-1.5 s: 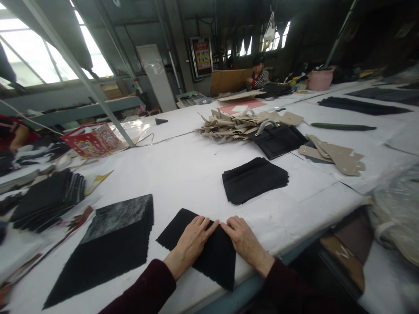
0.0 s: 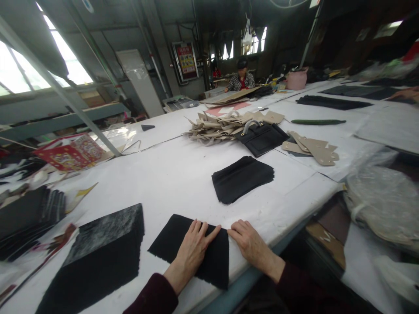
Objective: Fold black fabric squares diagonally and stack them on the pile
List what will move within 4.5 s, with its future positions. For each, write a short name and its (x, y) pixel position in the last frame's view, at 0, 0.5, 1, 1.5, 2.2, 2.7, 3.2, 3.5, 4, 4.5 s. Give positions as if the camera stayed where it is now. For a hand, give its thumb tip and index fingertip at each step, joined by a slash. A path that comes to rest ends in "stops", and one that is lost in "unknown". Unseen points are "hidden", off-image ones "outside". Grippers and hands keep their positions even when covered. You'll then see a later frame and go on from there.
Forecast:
black fabric piece: (198, 250) (198, 250) (195, 249) (201, 235) (241, 177) (225, 180) stops
black fabric piece: (98, 259) (98, 259) (98, 259) (98, 259) (98, 259) (98, 259) (96, 258) (94, 260) (76, 283) outside
left hand: (202, 239)/(222, 225) (203, 239)/(221, 225) (185, 222)/(190, 217) (191, 228)/(194, 226) (224, 177)/(222, 178) (188, 197)/(184, 193) (117, 245)/(123, 245) (112, 249)/(118, 245) unknown
right hand: (234, 237)/(229, 237) (230, 237)/(220, 227) (231, 233)/(222, 233) (224, 239)/(211, 223) (253, 161)/(248, 157) unknown

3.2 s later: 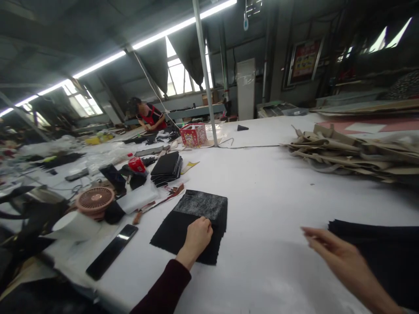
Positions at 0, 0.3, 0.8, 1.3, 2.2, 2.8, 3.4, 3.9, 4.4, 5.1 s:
black fabric piece: (193, 224) (190, 224) (182, 238) (168, 264) outside (265, 300) (261, 295) (260, 291) (258, 289) (266, 300)
right hand: (294, 242)/(288, 236) (223, 237)/(211, 235) (223, 234)/(211, 230) (241, 248)/(234, 256) (271, 264)/(267, 262) (271, 270)/(263, 255) (271, 271)/(261, 254) (272, 271)/(260, 254) (272, 272)/(260, 255) (272, 266)/(265, 252)

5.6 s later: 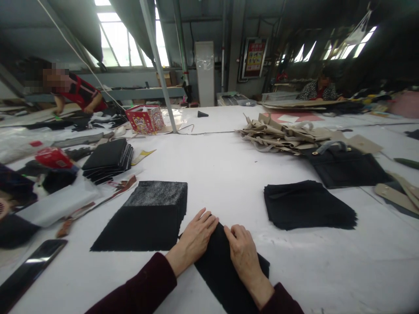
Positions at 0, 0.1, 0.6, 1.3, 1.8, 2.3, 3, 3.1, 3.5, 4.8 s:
black fabric piece: (221, 268) (222, 271) (228, 275) (229, 281) (232, 282) (235, 283) (241, 287) (241, 286) (243, 287) (283, 257)
left hand: (212, 233)/(221, 221) (212, 235)/(224, 223) (213, 240)/(229, 227) (223, 245)/(235, 235) (226, 248)/(240, 239) (232, 254)/(247, 247) (237, 260)/(263, 257) (237, 260)/(264, 259) (236, 258)/(264, 258) (259, 248)/(261, 244)
right hand: (230, 236)/(224, 228) (232, 237)/(225, 228) (239, 245)/(232, 235) (247, 254)/(238, 243) (256, 262)/(245, 251) (265, 270)/(254, 259) (275, 281)/(263, 269) (278, 284)/(265, 271) (284, 285)/(271, 268) (308, 266)/(291, 253)

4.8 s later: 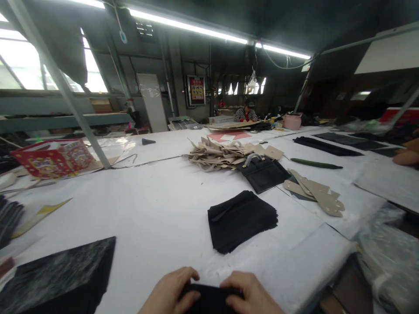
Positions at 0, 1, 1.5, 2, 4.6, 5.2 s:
black fabric piece: (208, 301) (244, 220) (225, 222) (242, 217) stops
black fabric piece: (59, 283) (59, 283) (59, 283) outside outside outside
left hand: (194, 296)/(198, 288) (219, 209)/(222, 201) (213, 216)/(210, 206) outside outside outside/(148, 301)
right hand: (241, 291)/(227, 283) (240, 198)/(235, 189) unknown

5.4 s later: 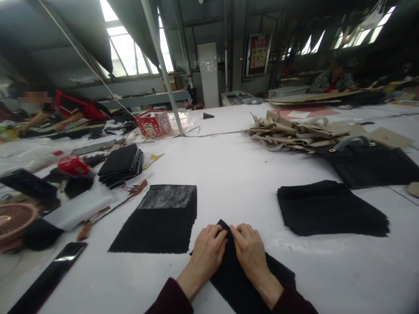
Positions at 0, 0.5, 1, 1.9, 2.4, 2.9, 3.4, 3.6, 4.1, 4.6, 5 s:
black fabric piece: (236, 273) (230, 266) (229, 263) (229, 264) (229, 265) (235, 269) (237, 274) (237, 277) (241, 278) (246, 279) (251, 280)
left hand: (223, 240)/(229, 234) (219, 238)/(230, 225) (219, 236)/(228, 225) (220, 236)/(225, 225) (220, 238)/(228, 225) (220, 233)/(230, 220) (222, 238)/(235, 224) (225, 240)/(236, 226) (230, 244)/(242, 232) (234, 248)/(252, 239) (238, 251)/(258, 243)
right hand: (237, 235)/(230, 229) (237, 238)/(229, 229) (236, 239)/(227, 229) (236, 239)/(227, 230) (236, 238)/(227, 229) (240, 233)/(232, 226) (245, 239)/(236, 231) (248, 242)/(239, 234) (256, 250)/(246, 241) (264, 257)/(254, 248) (272, 262)/(262, 254)

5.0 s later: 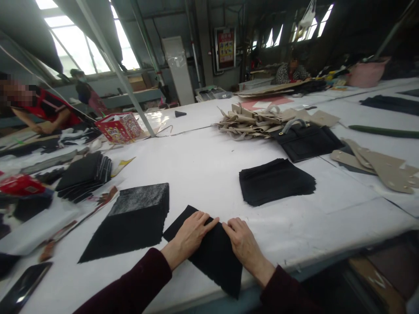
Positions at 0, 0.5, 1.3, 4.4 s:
black fabric piece: (210, 249) (212, 249) (215, 251) (271, 184)
left hand: (203, 229)/(219, 219) (208, 232)/(225, 223) (214, 238)/(231, 229) (259, 170)/(257, 172)
right hand: (229, 231)/(222, 227) (235, 235)/(227, 228) (242, 242)/(236, 231) (282, 163)/(275, 157)

